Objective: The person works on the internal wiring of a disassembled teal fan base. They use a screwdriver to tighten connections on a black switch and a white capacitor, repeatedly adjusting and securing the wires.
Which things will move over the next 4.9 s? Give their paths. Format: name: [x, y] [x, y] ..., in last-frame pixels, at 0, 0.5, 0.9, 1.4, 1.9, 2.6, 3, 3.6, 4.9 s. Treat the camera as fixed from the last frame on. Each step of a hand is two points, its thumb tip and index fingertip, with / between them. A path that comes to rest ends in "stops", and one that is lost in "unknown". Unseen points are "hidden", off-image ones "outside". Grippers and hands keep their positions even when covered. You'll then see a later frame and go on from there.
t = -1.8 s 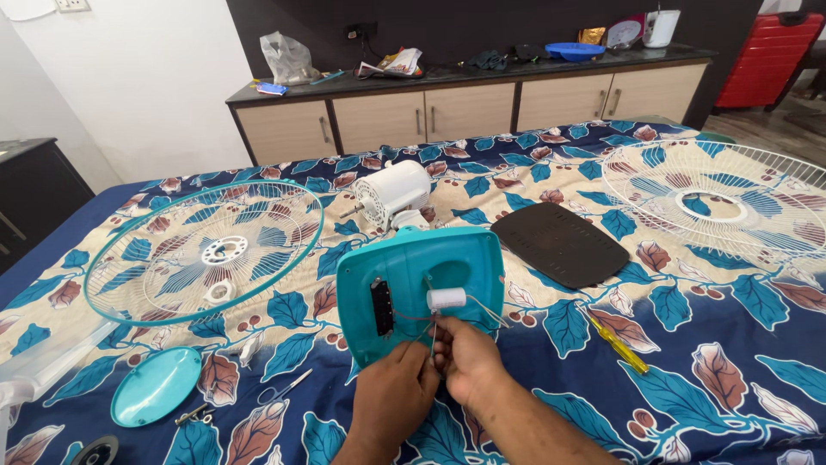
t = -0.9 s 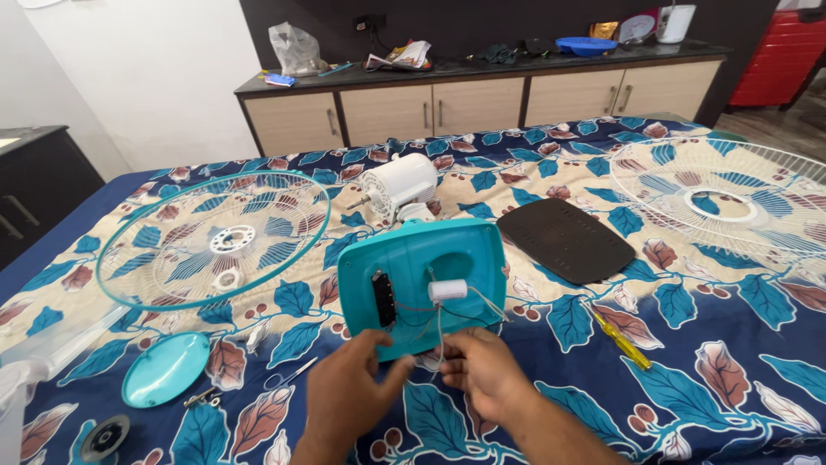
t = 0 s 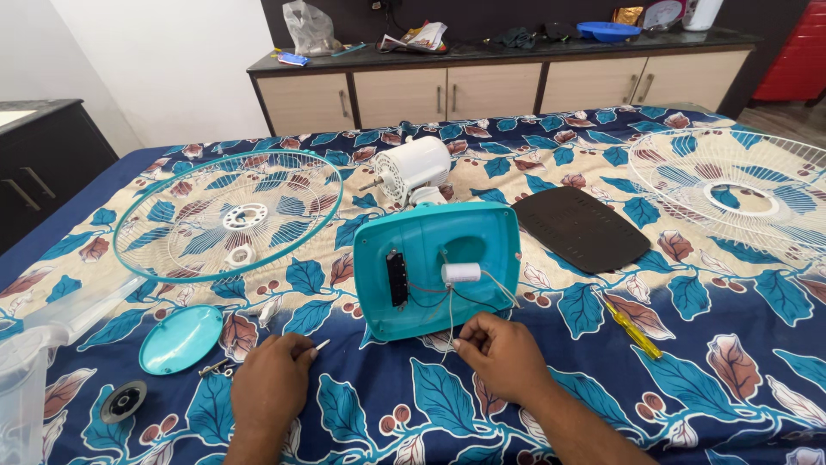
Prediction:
small metal scissors: [314, 349] [301, 360] stops
left hand: [313, 351]/[307, 349] [413, 369]/[405, 347] [439, 367]/[432, 361] [432, 355]/[424, 367] [442, 362]/[434, 359] [414, 332]/[409, 358] [438, 350]/[434, 351] [428, 348]/[424, 350] [437, 353]/[430, 353]
right hand: [455, 345]/[463, 345] [446, 360]/[434, 341] [446, 360]/[440, 349] [444, 362]/[442, 352] [447, 358]/[443, 352] [450, 352]/[448, 341] stops

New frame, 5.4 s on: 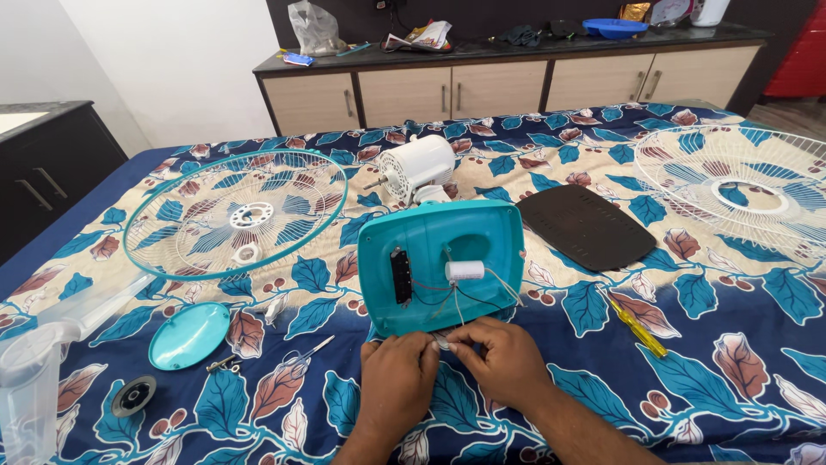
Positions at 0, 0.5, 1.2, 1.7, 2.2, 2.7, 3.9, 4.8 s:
thin gray wire: [460, 314] [459, 314] [459, 313] [445, 299] [424, 277] [419, 276] [415, 280] [447, 294]
left hand: [436, 346]/[432, 349] [442, 348]/[437, 345] [424, 335]/[420, 355] [406, 325]/[379, 315] [401, 289]/[351, 263] [402, 290]/[365, 267] [401, 293]/[367, 272] [375, 292]/[342, 268]
right hand: [450, 349]/[449, 342] [449, 349]/[448, 343] [450, 348]/[449, 338] [443, 308]/[448, 294] [425, 285]/[427, 276] [423, 284]/[425, 278] [418, 286]/[422, 281] [426, 339]/[430, 332]

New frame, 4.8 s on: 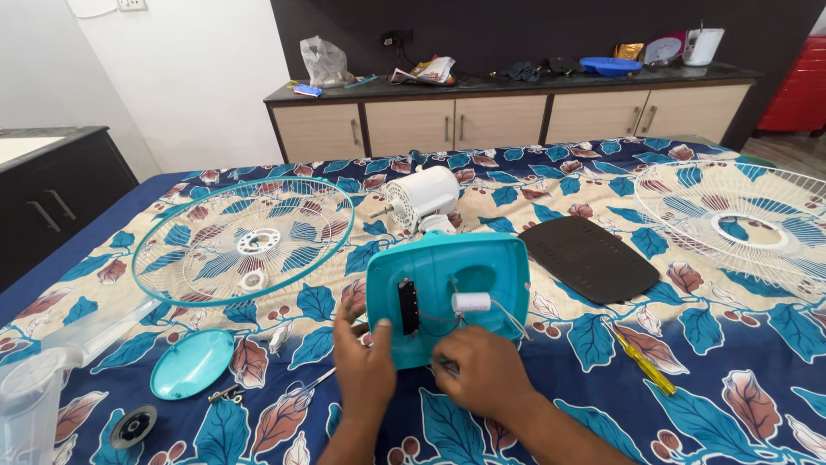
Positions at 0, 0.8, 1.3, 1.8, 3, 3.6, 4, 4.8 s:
small metal scissors: [311, 385] [320, 379] [397, 348] [433, 331] [423, 326] stops
left hand: [386, 321]/[354, 296] [318, 380]/[312, 375] [397, 350]/[399, 346] [429, 343]/[426, 342] [406, 333]/[389, 320] stops
right hand: [437, 369]/[440, 362] [441, 375]/[451, 374] [416, 379]/[425, 367] [434, 351]/[438, 326] [413, 343]/[421, 336] [414, 342]/[421, 336] [422, 341]/[420, 334] [416, 343]/[425, 339]

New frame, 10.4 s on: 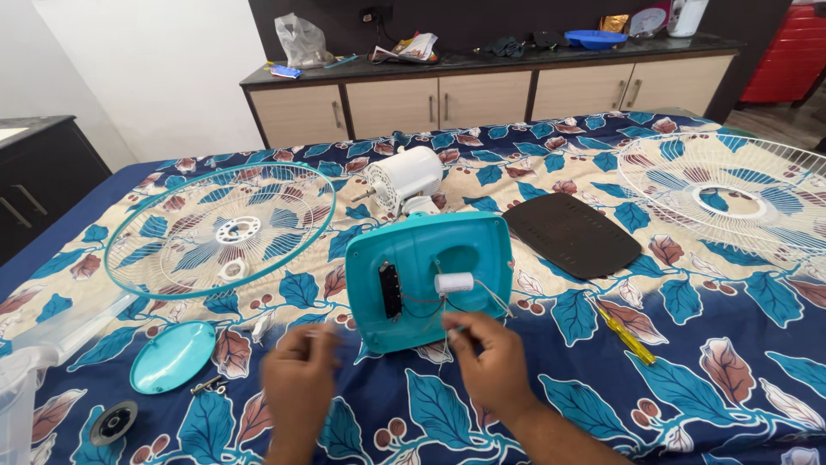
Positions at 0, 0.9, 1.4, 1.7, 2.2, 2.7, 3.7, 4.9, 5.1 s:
thin gray wire: [445, 320] [447, 321] [450, 320] [450, 319] [450, 316] [438, 331] [417, 299] [421, 331] [421, 326]
left hand: [330, 328]/[333, 334] [352, 334]/[345, 330] [445, 374]/[440, 370] [433, 366]/[427, 365] [424, 362]/[421, 356] [417, 342]/[410, 331] [388, 308]/[349, 292] [408, 319]/[401, 332] [405, 322]/[397, 322]
right hand: [451, 334]/[446, 320] [441, 341]/[454, 323] [444, 337]/[463, 325] [443, 333]/[462, 318] [436, 357]/[433, 344] [428, 342]/[431, 335] [420, 310]/[419, 295] [424, 332]/[426, 327] [428, 327]/[432, 321]

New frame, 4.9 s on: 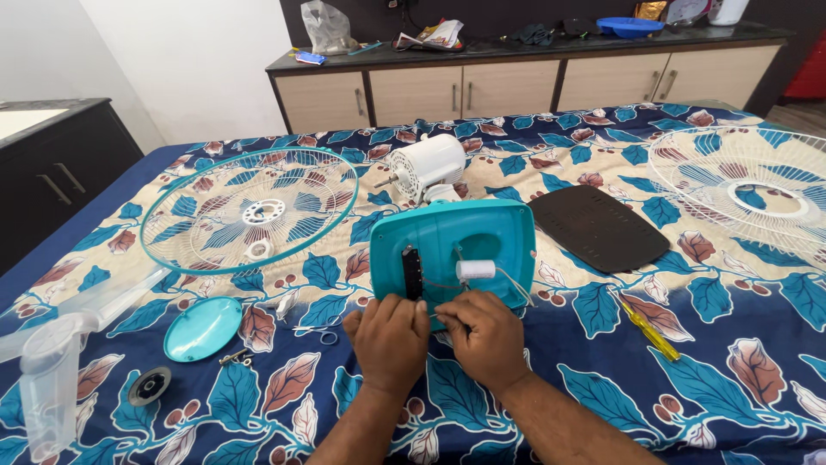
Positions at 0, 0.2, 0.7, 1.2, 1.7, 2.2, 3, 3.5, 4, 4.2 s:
thin gray wire: [435, 314] [435, 308] [435, 309] [436, 294] [431, 279] [424, 278] [423, 273] stops
left hand: [422, 302]/[415, 314] [420, 303]/[412, 304] [429, 304]/[421, 303] [421, 302]/[388, 284] [407, 292]/[370, 266] stops
right hand: [438, 315]/[440, 310] [442, 310]/[446, 304] [437, 313]/[440, 303] [442, 301]/[445, 294] [432, 282]/[441, 286] [426, 282]/[433, 284] [424, 277]/[436, 287] [420, 272]/[422, 258] [422, 272]/[427, 272] [425, 271]/[427, 271]

